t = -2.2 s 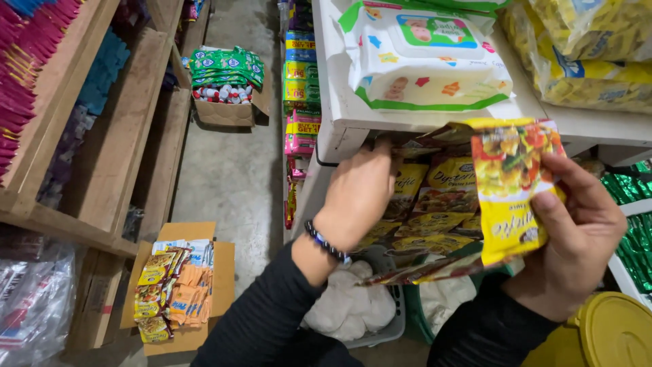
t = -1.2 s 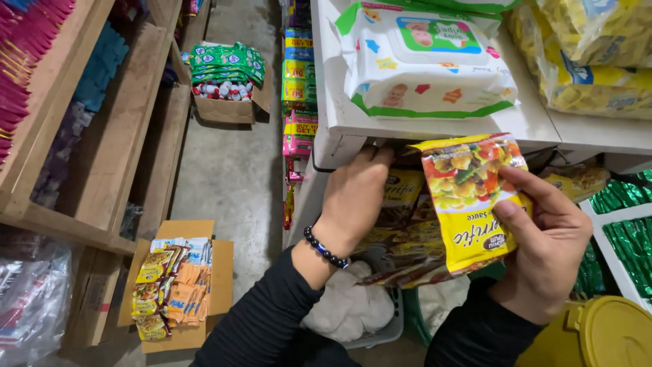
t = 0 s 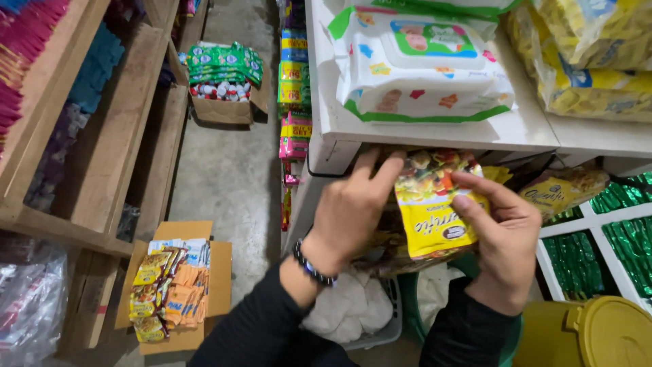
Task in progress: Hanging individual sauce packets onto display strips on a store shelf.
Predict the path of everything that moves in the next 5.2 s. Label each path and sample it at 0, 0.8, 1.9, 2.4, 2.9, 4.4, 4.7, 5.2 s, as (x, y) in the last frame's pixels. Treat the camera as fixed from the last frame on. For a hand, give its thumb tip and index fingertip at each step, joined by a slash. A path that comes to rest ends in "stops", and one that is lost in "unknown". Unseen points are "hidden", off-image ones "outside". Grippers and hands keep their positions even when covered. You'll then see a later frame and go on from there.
strip of yellow oyster sauce packets: (438, 207) (431, 201) (430, 197) (434, 199) (414, 201) (389, 198) (392, 200) (405, 205)
left hand: (379, 182)/(395, 155) (371, 180)/(377, 170) (377, 174)/(379, 167) (385, 173)/(387, 166) (374, 172)/(383, 161) (370, 185)/(371, 150) (380, 182)/(371, 146) (387, 188)/(378, 182)
right hand: (455, 202)/(460, 176) (457, 206)/(486, 168) (469, 198)/(484, 183) (484, 185)/(491, 173) (453, 175)/(459, 159) (409, 172)/(395, 155) (399, 168)/(398, 170) (419, 216)/(423, 212)

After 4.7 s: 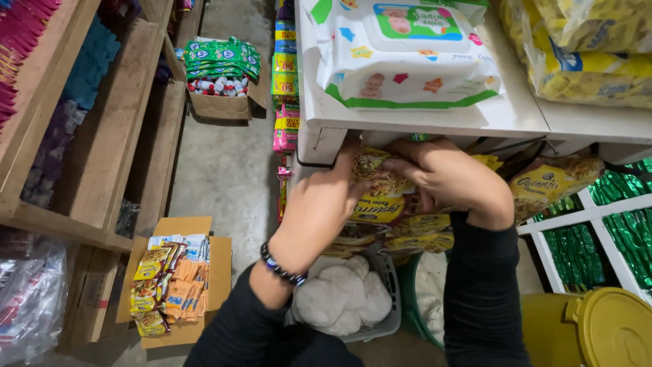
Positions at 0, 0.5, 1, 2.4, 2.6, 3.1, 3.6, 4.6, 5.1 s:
strip of yellow oyster sauce packets: (379, 196) (391, 201) (387, 214) (381, 204) stops
strip of yellow oyster sauce packets: (148, 291) (148, 291) (148, 291) (148, 291) (148, 291) (148, 291) (151, 289) (116, 314) (71, 318)
left hand: (366, 178)/(358, 141) (372, 184)/(364, 178) (423, 175)/(387, 175) (217, 345)/(208, 359) outside (152, 340)/(152, 347) (151, 306)/(148, 308) (114, 355)/(117, 345) unknown
right hand: (385, 164)/(386, 166) (407, 213)/(412, 208) (399, 214)/(398, 216) (298, 319)/(307, 324) (234, 314)/(239, 313) (180, 319)/(176, 321) (164, 310)/(163, 306) (127, 327)/(129, 325) (132, 337)/(129, 327)

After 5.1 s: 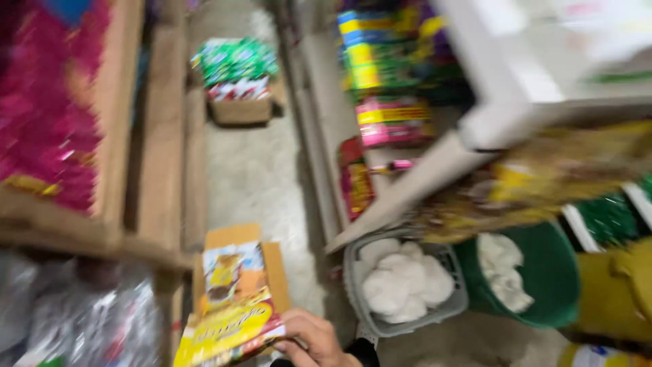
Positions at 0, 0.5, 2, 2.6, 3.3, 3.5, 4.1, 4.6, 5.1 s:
strip of yellow oyster sauce packets: (232, 331) (534, 302) outside outside outside outside outside outside outside
right hand: (280, 343)/(278, 333) (557, 297)/(550, 281) outside outside outside (635, 190)/(636, 161) outside outside outside

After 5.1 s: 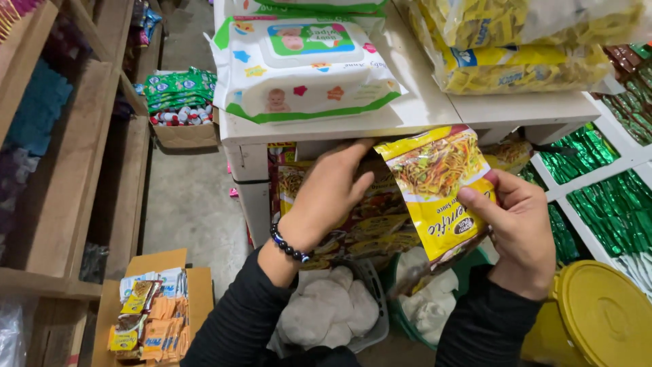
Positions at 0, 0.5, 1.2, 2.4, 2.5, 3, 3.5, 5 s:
strip of yellow oyster sauce packets: (440, 196) (424, 189) (428, 192) (395, 198) (395, 193) (393, 196) (397, 198) hidden
left hand: (370, 174)/(368, 142) (369, 171)/(370, 155) (366, 163)/(374, 147) (380, 165)/(378, 146) (378, 160)/(374, 148) (398, 171)/(375, 147) (395, 179)/(380, 158) outside
right hand: (466, 193)/(465, 182) (439, 179)/(434, 166) (461, 205)/(475, 188) (420, 175)/(465, 149) (424, 168)/(460, 143) (420, 185)/(441, 167) (421, 190)/(437, 176) (168, 362)/(170, 361)

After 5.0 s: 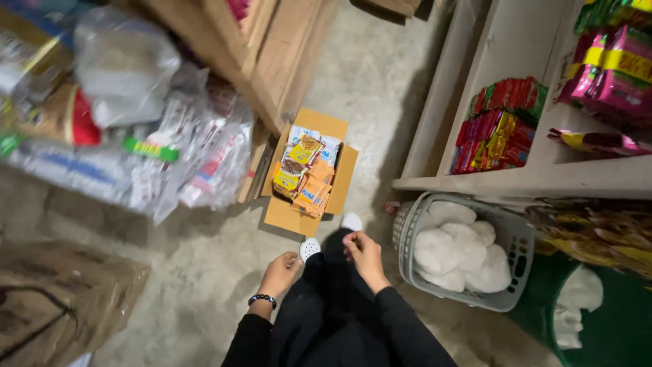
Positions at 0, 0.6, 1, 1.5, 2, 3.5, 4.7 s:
strip of yellow oyster sauce packets: (295, 166) (295, 166) (295, 164) (288, 159) (302, 190) outside outside
left hand: (300, 261)/(296, 255) (286, 197)/(284, 195) (292, 195)/(288, 183) (276, 186)/(273, 182) (282, 236)/(265, 219) outside outside
right hand: (347, 239)/(346, 237) (312, 198)/(310, 197) (294, 195)/(290, 186) (279, 192)/(275, 185) (329, 252)/(321, 238) outside outside

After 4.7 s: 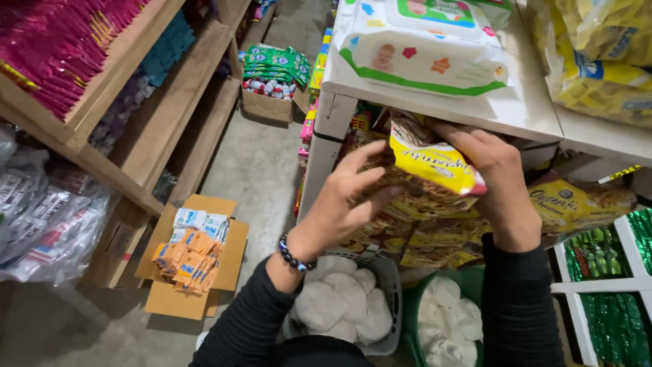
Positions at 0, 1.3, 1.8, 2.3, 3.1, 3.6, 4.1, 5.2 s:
strip of yellow oyster sauce packets: (433, 171) (424, 171) (415, 176) (422, 169) (436, 185) (468, 196) (485, 199) (488, 197)
left hand: (393, 192)/(387, 174) (385, 164)/(390, 111) (403, 186)/(386, 142) (416, 176)/(386, 144) (443, 149)/(386, 162) (431, 147)/(434, 127) (425, 127)/(373, 166) (446, 136)/(426, 142)
right hand: (447, 161)/(441, 125) (437, 164)/(420, 124) (426, 164)/(410, 134) (427, 199)/(440, 187) (474, 174)/(466, 168) (515, 188)/(507, 176) (542, 177)/(531, 162) (539, 186)/(533, 173)

